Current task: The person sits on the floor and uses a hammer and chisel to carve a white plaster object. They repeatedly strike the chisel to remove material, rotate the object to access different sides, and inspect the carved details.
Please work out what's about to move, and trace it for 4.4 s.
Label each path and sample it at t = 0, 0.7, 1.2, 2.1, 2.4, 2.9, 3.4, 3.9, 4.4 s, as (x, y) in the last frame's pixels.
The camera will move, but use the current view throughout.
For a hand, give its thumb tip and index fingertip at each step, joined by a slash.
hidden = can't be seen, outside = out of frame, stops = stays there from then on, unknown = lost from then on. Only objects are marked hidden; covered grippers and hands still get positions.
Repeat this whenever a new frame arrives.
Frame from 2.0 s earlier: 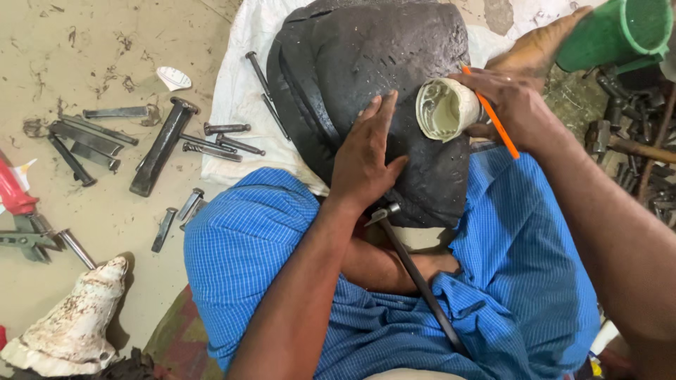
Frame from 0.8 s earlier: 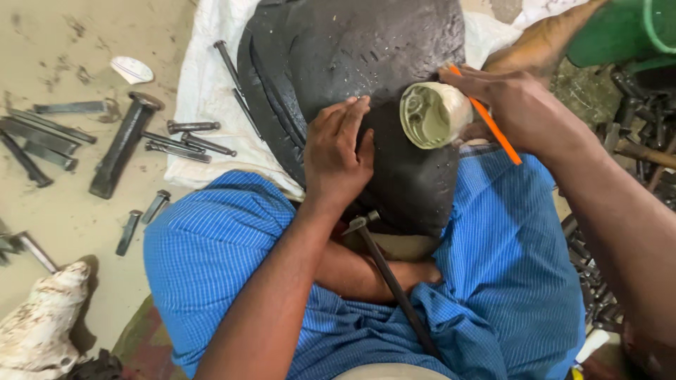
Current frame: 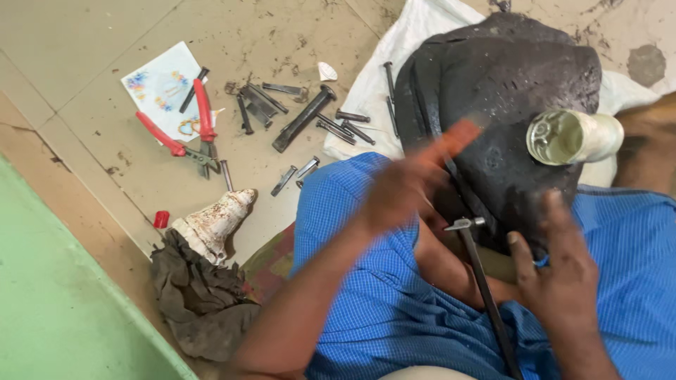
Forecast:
orange pencil: (448, 145) (264, 177) (295, 182) stops
small dark-handled hammer: (485, 290) (469, 262) (481, 266) (629, 324) (673, 356) outside (609, 176) stops
small steel chisel: (335, 125) (335, 125) (359, 126) (412, 128) (479, 133) (559, 136) (558, 144) stops
left hand: (414, 182)/(431, 153) (333, 105)/(312, 113) (314, 106)/(315, 109) (424, 136)/(424, 126) (489, 144)/(486, 135) (568, 137)/(572, 123) (563, 126)/(571, 132) (560, 136)/(572, 133) (563, 142)/(573, 134)
right hand: (510, 241)/(544, 199) (465, 288)/(476, 259) (477, 286)/(485, 257) (614, 349)/(651, 332) outside (668, 236)/outside (621, 228)/(630, 187) (612, 233)/(622, 191) (617, 234)/(626, 194)

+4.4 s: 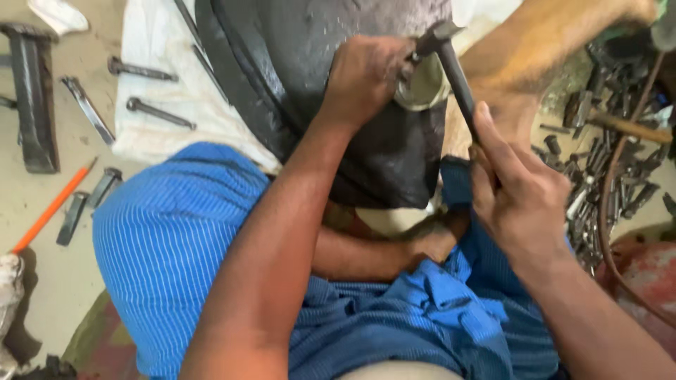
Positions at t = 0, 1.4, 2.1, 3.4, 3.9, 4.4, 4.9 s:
small dark-handled hammer: (462, 93) (462, 90) (475, 99) (485, 90) (472, 94) (474, 183) (400, 262)
small steel chisel: (409, 63) (411, 62) (417, 67) (421, 55) (419, 64) (429, 44) (409, 36)
left hand: (412, 53)/(420, 40) (408, 48)/(416, 30) (419, 49)/(424, 37) (408, 54)/(409, 38) (407, 52)/(412, 40) (423, 46)/(424, 33) (413, 127)/(475, 39)
right hand: (481, 159)/(484, 111) (479, 160)/(485, 116) (492, 151)/(499, 106) (490, 173)/(495, 121) (480, 167)/(484, 122) (461, 215)/(476, 176) (402, 282)/(398, 253)

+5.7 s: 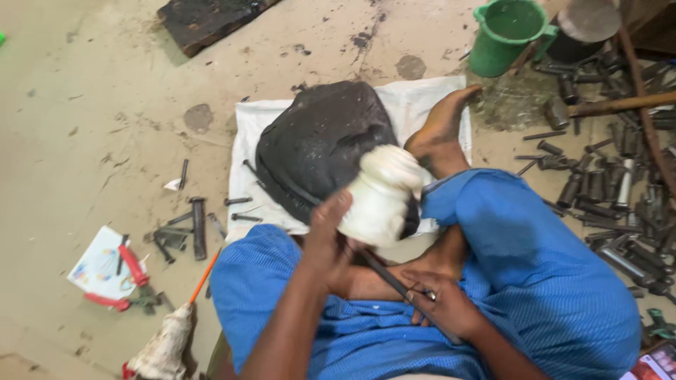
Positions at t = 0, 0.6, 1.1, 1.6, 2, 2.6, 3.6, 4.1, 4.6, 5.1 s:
white carved bell-shaped object: (381, 196) (447, 315) (462, 324) (460, 324) (475, 330) (464, 348) (448, 348) (442, 353) (432, 332) (411, 316)
small dark-handled hammer: (389, 278) (374, 262) stops
left hand: (345, 193)/(369, 186) (377, 299)/(463, 291) (387, 311)/(481, 309) (408, 330)/(454, 303) (423, 333)/(452, 298) outside/(431, 309) outside/(418, 306) outside/(417, 309) outside/(418, 295) (430, 377)/(393, 275)
right hand: (412, 297)/(403, 275) (441, 288)/(441, 255) (530, 344)/(531, 252) outside/(520, 281) outside/(534, 293) outside/(520, 313) outside/(482, 306) outside/(494, 303) (463, 356)/(463, 284) (435, 328)/(433, 276)

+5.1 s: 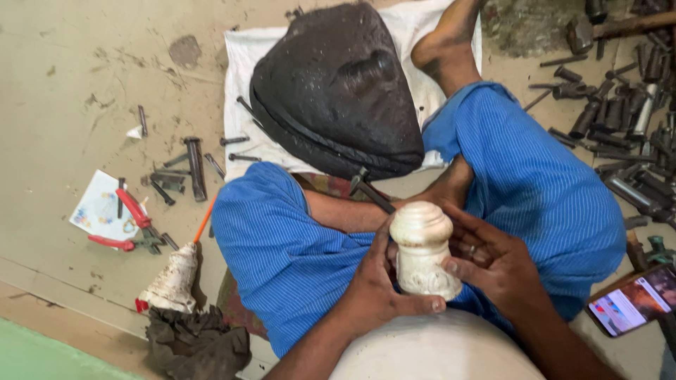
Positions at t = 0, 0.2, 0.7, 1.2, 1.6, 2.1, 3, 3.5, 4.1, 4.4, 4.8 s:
white carved bell-shaped object: (425, 251) (420, 249) (418, 250) (410, 252) (404, 252) (401, 255) (409, 271) (420, 250) (416, 250) (416, 250) (412, 262)
left hand: (441, 307)/(406, 211) (435, 298)/(404, 213) (392, 247)/(405, 222) (413, 274)/(408, 233) (383, 272)/(408, 241) (375, 276)/(410, 242) (412, 334)/(377, 215) (391, 266)/(363, 212) (394, 273)/(354, 211) (391, 272)/(355, 209) (410, 341)/(360, 211)
right hand: (448, 262)/(448, 211) (450, 256)/(447, 212) (448, 257)/(443, 221) (449, 264)/(443, 227) (455, 276)/(447, 229) (454, 294)/(444, 239) (455, 328)/(445, 265) (468, 291)/(454, 250) (454, 284)/(441, 252) (459, 285)/(447, 253) (466, 306)/(459, 274)

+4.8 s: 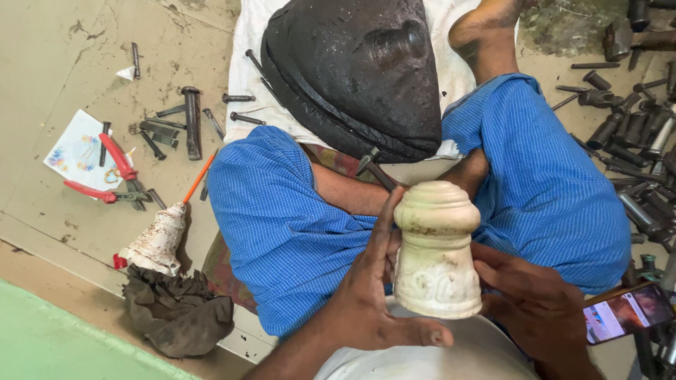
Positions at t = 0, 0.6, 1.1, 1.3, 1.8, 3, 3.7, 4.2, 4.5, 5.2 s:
white carved bell-shaped object: (436, 249) (435, 246) (429, 231) (425, 215) (403, 217) (412, 247) (369, 217) (345, 193) (336, 183) (330, 173)
small dark-handled hammer: (381, 176) (381, 176) (381, 176) (381, 176) (381, 176) (381, 176) (381, 176) (403, 198) (471, 158) hidden
left hand: (450, 336)/(387, 190) (453, 322)/(396, 192) (443, 295)/(390, 187) (435, 274)/(390, 183) (358, 196)/(391, 177) (413, 266)/(413, 201) (382, 236)/(373, 185) (337, 184)/(344, 165) (313, 159)/(328, 154) (330, 159)/(311, 143)
right hand: (479, 297)/(478, 264) (477, 288)/(479, 231) (473, 298)/(452, 229) (448, 267)/(442, 206) (410, 262)/(420, 198) (431, 248)/(427, 211) (471, 211)/(477, 185) (422, 231)/(426, 219) (482, 213)/(485, 191) (480, 42)/(492, 17)

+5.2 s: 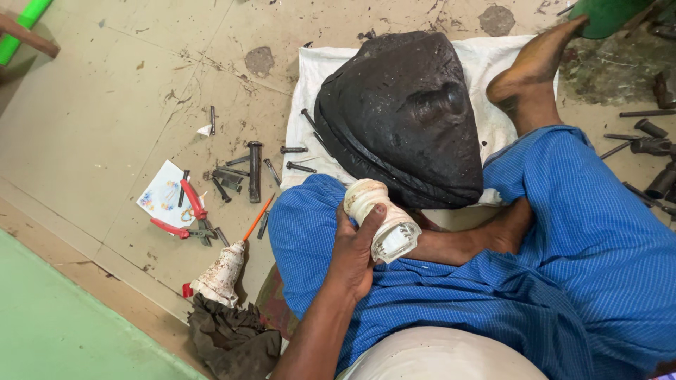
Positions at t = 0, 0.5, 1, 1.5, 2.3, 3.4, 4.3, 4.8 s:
white carved bell-shaped object: (380, 220) (380, 221) (383, 222) (410, 257) (424, 253) (440, 264) (444, 245) (459, 252)
left hand: (381, 208)/(362, 191) (382, 212)/(364, 191) (365, 228)/(371, 190) (371, 266)/(398, 184) (415, 281)/(393, 185) (400, 261)/(437, 194) (415, 252)/(427, 184) (434, 253)/(424, 202)
right hand: (522, 101)/(534, 79) (527, 118)/(540, 94) (617, 245)/(650, 220) (459, 307)/(459, 275) (455, 322)/(469, 255) (462, 351)/(476, 297) (467, 323)/(483, 266) (485, 292)/(485, 264)

